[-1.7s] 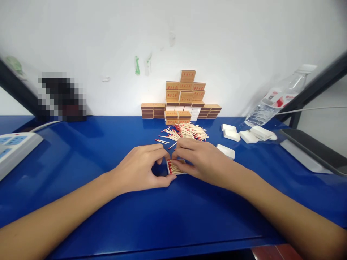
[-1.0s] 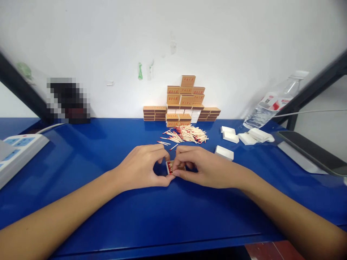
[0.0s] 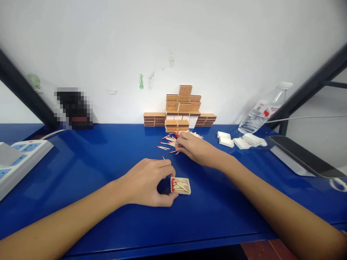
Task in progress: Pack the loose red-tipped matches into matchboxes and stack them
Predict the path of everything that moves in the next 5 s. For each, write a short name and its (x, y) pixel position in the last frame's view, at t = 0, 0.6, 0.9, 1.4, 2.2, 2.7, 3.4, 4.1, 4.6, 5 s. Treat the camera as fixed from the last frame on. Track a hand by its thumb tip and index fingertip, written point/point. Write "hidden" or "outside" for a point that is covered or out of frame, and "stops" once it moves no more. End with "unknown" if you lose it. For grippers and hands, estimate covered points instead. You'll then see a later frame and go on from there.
white matchbox tray with matches: (181, 186) (180, 184) (178, 180) (175, 170) (175, 174) (162, 151) (164, 161) (167, 165) stops
red-tipped match: (173, 152) (175, 151) (179, 152) (175, 166) hidden hidden hidden hidden hidden hidden
red-tipped match: (163, 157) (163, 157) (163, 157) (163, 157) (163, 157) (163, 157) (180, 158) (168, 163) hidden hidden
red-tipped match: (162, 148) (162, 148) (162, 148) (162, 148) (162, 148) (162, 148) (162, 148) (162, 148) (166, 149) (168, 162)
left hand: (174, 193)/(173, 182) (174, 192)/(172, 181) (173, 186)/(170, 176) (171, 176)/(167, 169) (173, 179)/(167, 172) (157, 157)/(155, 149) (160, 167)/(157, 161) (163, 172)/(159, 165) stops
right hand: (178, 148)/(178, 151) (181, 148)/(181, 151) (185, 150)/(187, 154) (177, 167)/(180, 168) (175, 170)/(177, 172) (173, 151)/(177, 155) (177, 152)/(178, 154) (174, 157)/(175, 160) (168, 148)/(173, 150) (173, 162)/(176, 165)

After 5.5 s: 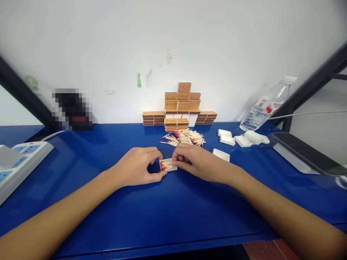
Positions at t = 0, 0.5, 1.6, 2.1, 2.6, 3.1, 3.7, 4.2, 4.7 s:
red-tipped match: hidden hidden hidden hidden (173, 149) (175, 148) (169, 160) (169, 162) hidden
right hand: (174, 162)/(176, 165) (174, 163)/(175, 167) (179, 147)/(182, 150) (177, 149)/(179, 150) (176, 154)/(179, 158) (177, 148)/(175, 149) (172, 158)/(174, 162) (171, 161)/(174, 165) (167, 145)/(170, 147)

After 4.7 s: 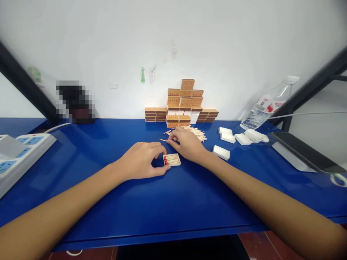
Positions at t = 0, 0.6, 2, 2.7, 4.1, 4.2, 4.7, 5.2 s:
red-tipped match: (164, 140) (169, 152) hidden hidden hidden hidden hidden hidden
red-tipped match: hidden hidden hidden hidden (179, 141) (177, 148) (173, 157) (173, 157)
right hand: (169, 141)/(171, 142) (178, 143)/(179, 146) (176, 153)/(178, 155) (176, 154)/(179, 157) (184, 144)/(187, 146) (182, 150)/(187, 152) (179, 158)/(181, 160) (178, 157)/(180, 160)

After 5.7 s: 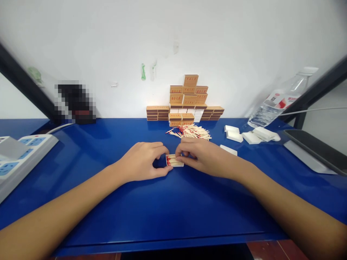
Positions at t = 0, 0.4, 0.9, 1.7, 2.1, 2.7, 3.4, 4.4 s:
white matchbox tray with matches: (175, 160) (174, 160) (175, 158) (173, 154) (169, 146) (170, 144) (164, 138) hidden
brown matchbox sleeve: (219, 108) (219, 108) (219, 108) (219, 108) (224, 100) (184, 138) (171, 138) (176, 129)
left hand: (170, 166)/(167, 159) (170, 167)/(168, 157) (172, 166)/(167, 158) (169, 161)/(167, 154) (167, 152)/(163, 146) (168, 150)/(164, 142) (168, 146)/(165, 131) (171, 131)/(176, 122)
right hand: (180, 156)/(181, 159) (221, 120)/(223, 123) (229, 115)/(231, 118) (226, 102)/(230, 109) (227, 97)/(233, 104) (188, 132)/(195, 143) (178, 147)/(173, 136) (179, 144)/(179, 120)

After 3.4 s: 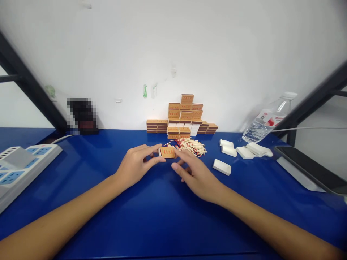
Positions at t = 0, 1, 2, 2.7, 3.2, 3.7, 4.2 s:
brown matchbox sleeve: (168, 152) (172, 145) (161, 118) stops
white matchbox tray: (222, 167) (222, 167) (222, 167) (222, 167) (217, 164) (184, 170) (182, 168)
left hand: (165, 161)/(163, 146) (168, 147)/(173, 138) (161, 121)/(160, 115) (158, 126)/(155, 128) (174, 159)/(172, 155) (181, 177)/(181, 168) (179, 174)/(180, 166)
right hand: (175, 161)/(170, 151) (176, 159)/(176, 136) (191, 148)/(185, 135) (216, 130)/(212, 132) (217, 174)/(215, 164) (190, 144)/(196, 149) (185, 148)/(190, 150)

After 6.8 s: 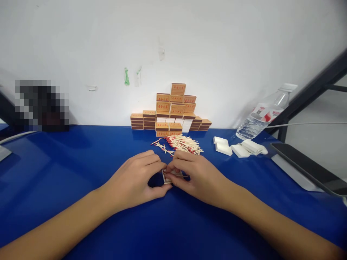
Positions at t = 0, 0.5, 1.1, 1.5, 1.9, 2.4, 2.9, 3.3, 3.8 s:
white matchbox tray: (168, 177) (168, 177) (169, 176) (167, 175) (168, 175) (168, 173) (169, 170) stops
small bunch of red-tipped matches: (169, 178) (168, 178) (169, 177) (168, 177) (169, 177) (169, 176) (169, 172) stops
left hand: (169, 181)/(166, 177) (168, 182)/(167, 177) (168, 182)/(169, 174) (167, 180)/(167, 174) (169, 180)/(169, 172) (169, 180)/(169, 172) (168, 176)/(169, 168) (168, 175)/(169, 166) (165, 175)/(166, 164)
right hand: (169, 176)/(170, 177) (170, 177)/(171, 177) (172, 176)/(173, 180) (172, 173)/(171, 177) (171, 174)/(173, 177) (171, 174)/(174, 176) (173, 168)/(174, 170) (176, 166)/(177, 169) (184, 169)/(185, 173)

